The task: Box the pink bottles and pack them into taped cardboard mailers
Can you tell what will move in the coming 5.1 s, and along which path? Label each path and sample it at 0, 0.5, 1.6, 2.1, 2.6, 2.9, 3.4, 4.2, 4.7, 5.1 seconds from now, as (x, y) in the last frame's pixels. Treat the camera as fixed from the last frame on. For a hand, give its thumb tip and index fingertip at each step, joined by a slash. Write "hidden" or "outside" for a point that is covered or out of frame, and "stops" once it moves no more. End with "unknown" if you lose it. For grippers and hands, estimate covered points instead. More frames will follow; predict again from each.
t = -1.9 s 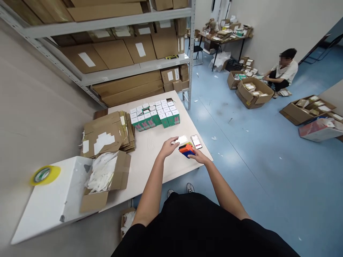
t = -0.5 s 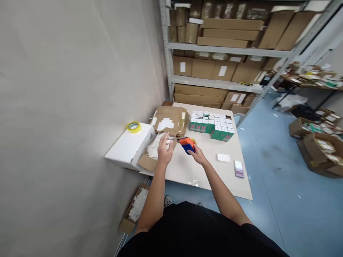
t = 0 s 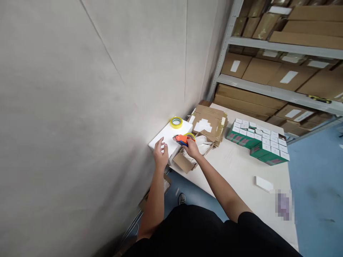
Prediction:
orange and blue tape dispenser: (183, 139) (171, 137) (166, 133) stops
small green and white box: (262, 150) (262, 150) (262, 150) (262, 150) (262, 145) (259, 147) (248, 145) (243, 166) (227, 170) (229, 169)
left hand: (165, 144)/(164, 137) (151, 143)/(149, 136) unknown
right hand: (183, 145)/(184, 143) (170, 142)/(171, 139) (282, 175)/(287, 167) (298, 169)/(302, 163) (274, 146)/(277, 143) (268, 147)/(270, 144) (255, 145)/(255, 141) (255, 169)/(254, 164) (236, 176)/(235, 168) (237, 177)/(236, 168)

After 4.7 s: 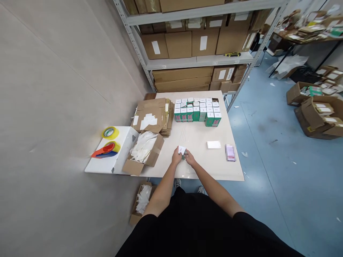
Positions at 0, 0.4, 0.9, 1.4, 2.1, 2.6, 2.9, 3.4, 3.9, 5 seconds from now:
pale blue bottle: hidden hidden hidden hidden hidden hidden (180, 149) (180, 149) (180, 149) (177, 136)
left hand: (182, 153)/(179, 146) (183, 151)/(181, 145) (180, 152)/(183, 144) (179, 153)/(182, 147) (177, 140)/(177, 139) (181, 147)/(180, 143) (177, 147)/(179, 143) (178, 149)/(179, 143) (179, 154)/(178, 144) (178, 155)/(177, 142)
right hand: (185, 156)/(184, 148) (187, 155)/(186, 147) (184, 159)/(185, 150) (184, 159)/(184, 150) (183, 159)/(184, 150) (182, 156)/(184, 148) (182, 151)/(185, 147) (182, 149)/(184, 146) (188, 149)/(188, 146) (178, 136)/(182, 131)

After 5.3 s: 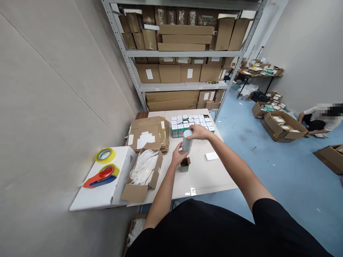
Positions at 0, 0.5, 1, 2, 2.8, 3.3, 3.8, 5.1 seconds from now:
pale blue bottle: (187, 141) (189, 141) (187, 136) (195, 136) (195, 135) (194, 135) stops
left hand: (189, 153)/(182, 143) (181, 147)/(177, 135) (185, 132)/(178, 126) (196, 134)/(184, 121) (195, 132)/(181, 120) (196, 130)/(178, 117) (195, 129)/(178, 118) (197, 132)/(176, 120)
right hand: (188, 139)/(189, 133) (198, 134)/(196, 141) (198, 144)/(188, 144) (198, 150)/(200, 136) (196, 149)/(204, 133) (196, 148)/(204, 132) (195, 148)/(204, 133) (193, 151)/(203, 134)

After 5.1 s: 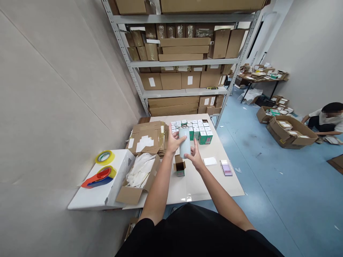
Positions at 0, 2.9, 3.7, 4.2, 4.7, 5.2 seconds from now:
small green and white box: (180, 168) (179, 169) (180, 169) (180, 169) (177, 161) (174, 155)
pale blue bottle: (185, 142) (179, 169) hidden hidden hidden hidden
right hand: (183, 155)/(195, 138) (183, 172)/(182, 166) (185, 171)/(183, 168) (186, 173)/(183, 170) (180, 163)/(181, 159) (177, 160)/(178, 153)

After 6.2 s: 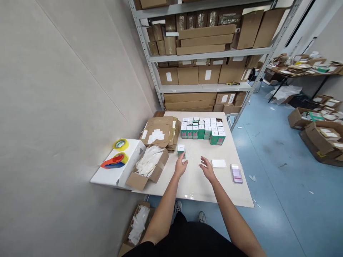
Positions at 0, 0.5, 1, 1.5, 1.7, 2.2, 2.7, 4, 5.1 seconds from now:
orange and blue tape dispenser: (115, 161) (115, 161) (115, 161) (118, 162) (124, 159) (177, 161) (215, 177) (224, 187) (224, 187)
left hand: (187, 160)/(185, 152) (163, 170)/(159, 162) (117, 181)/(114, 176) (97, 187)/(96, 182) (95, 184)/(95, 179) (144, 161)/(143, 156) (183, 163)/(182, 159) (151, 141)/(151, 137) unknown
right hand: (200, 164)/(200, 157) (177, 169)/(176, 161) (126, 169)/(124, 161) (119, 168)/(121, 163) (125, 165)/(126, 160) (176, 168)/(177, 163) (214, 181)/(214, 178) (167, 143)/(168, 138) (163, 139)/(165, 137)

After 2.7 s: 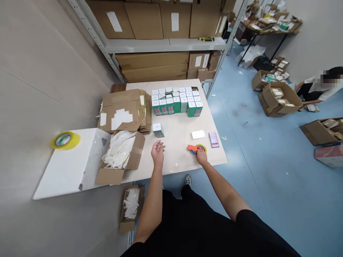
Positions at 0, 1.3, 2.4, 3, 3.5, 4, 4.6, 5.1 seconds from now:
orange and blue tape dispenser: (196, 149) (205, 156) stops
flat cardboard mailer with white labels: (121, 112) (121, 112) (123, 115) (118, 106) (112, 97) (103, 85) (120, 79) (151, 104)
left hand: (162, 146)/(160, 141) (112, 129)/(110, 124) unknown
right hand: (195, 153)/(195, 151) (136, 127)/(136, 121) (131, 122)/(134, 119) unknown

